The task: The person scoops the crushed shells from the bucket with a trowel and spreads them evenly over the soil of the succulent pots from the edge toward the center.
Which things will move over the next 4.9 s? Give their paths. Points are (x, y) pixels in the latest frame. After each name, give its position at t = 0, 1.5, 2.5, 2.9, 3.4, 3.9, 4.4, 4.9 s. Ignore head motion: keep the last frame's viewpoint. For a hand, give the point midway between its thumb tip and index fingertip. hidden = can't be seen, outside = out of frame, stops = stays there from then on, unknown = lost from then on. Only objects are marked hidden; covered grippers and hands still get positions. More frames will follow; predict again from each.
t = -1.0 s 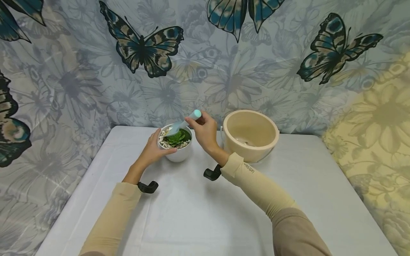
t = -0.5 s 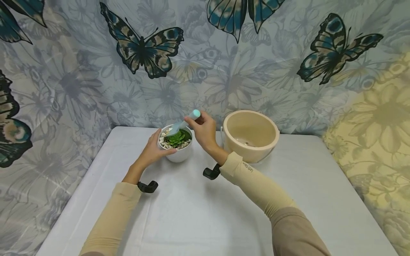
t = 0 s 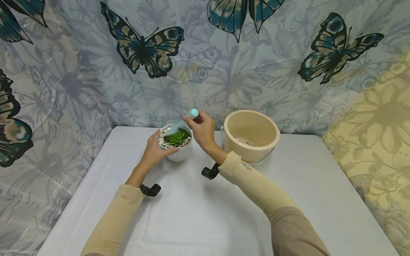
light blue plastic trowel: (182, 123) (181, 125) (188, 123) (192, 122) (199, 119) (205, 117) (211, 115) (218, 115)
right hand: (190, 117) (190, 117) (204, 111) (209, 109) (217, 105) (223, 103) (230, 101) (239, 101)

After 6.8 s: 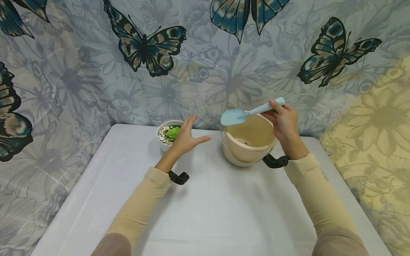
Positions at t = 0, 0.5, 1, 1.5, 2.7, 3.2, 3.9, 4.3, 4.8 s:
light blue plastic trowel: (252, 112) (263, 112) (264, 118) (262, 125) (245, 129) (246, 131) stops
left hand: (209, 125) (220, 128) (228, 131) (235, 132) (238, 131) stops
right hand: (276, 99) (288, 98) (284, 105) (276, 113) (252, 122) stops

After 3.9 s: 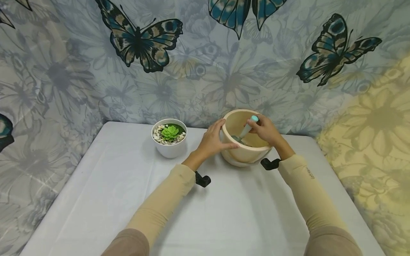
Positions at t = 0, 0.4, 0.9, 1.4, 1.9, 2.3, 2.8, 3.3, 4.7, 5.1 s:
right hand: (253, 121) (253, 121) (253, 122) (252, 123) (254, 121) (255, 120) (257, 119) (265, 115) (257, 123) (254, 120)

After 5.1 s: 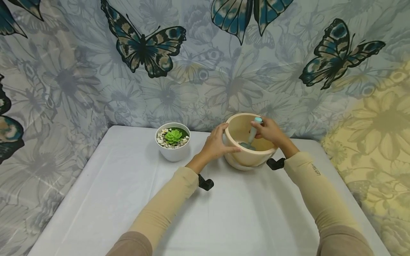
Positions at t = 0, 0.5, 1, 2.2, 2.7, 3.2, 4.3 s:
light blue plastic trowel: (252, 135) (253, 134) (251, 134) (260, 130) (263, 128) (266, 128) (268, 127)
right hand: (257, 123) (259, 121) (259, 123) (284, 116) (289, 116) (291, 117) (294, 116)

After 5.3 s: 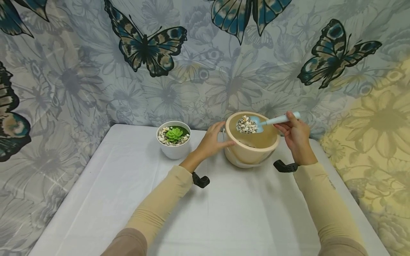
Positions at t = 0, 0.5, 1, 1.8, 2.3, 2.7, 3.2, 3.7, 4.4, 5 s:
light blue plastic trowel: (267, 123) (266, 123) (264, 120) (257, 119) (248, 119) (239, 119) (227, 118) (218, 117) (204, 117) (197, 118)
left hand: (236, 132) (232, 132) (225, 131) (214, 129) (205, 128) (200, 128) (194, 128) (187, 128) (178, 125) (172, 128)
right hand: (294, 112) (293, 112) (291, 110) (284, 108) (275, 109) (265, 109) (253, 108) (243, 107) (229, 106) (220, 108)

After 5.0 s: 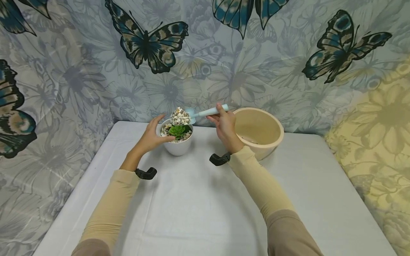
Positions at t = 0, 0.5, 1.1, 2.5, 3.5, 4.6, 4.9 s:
light blue plastic trowel: (199, 114) (194, 117) (193, 119) stops
right hand: (222, 104) (216, 106) (213, 107) (209, 105) (211, 108) (207, 109) (208, 109)

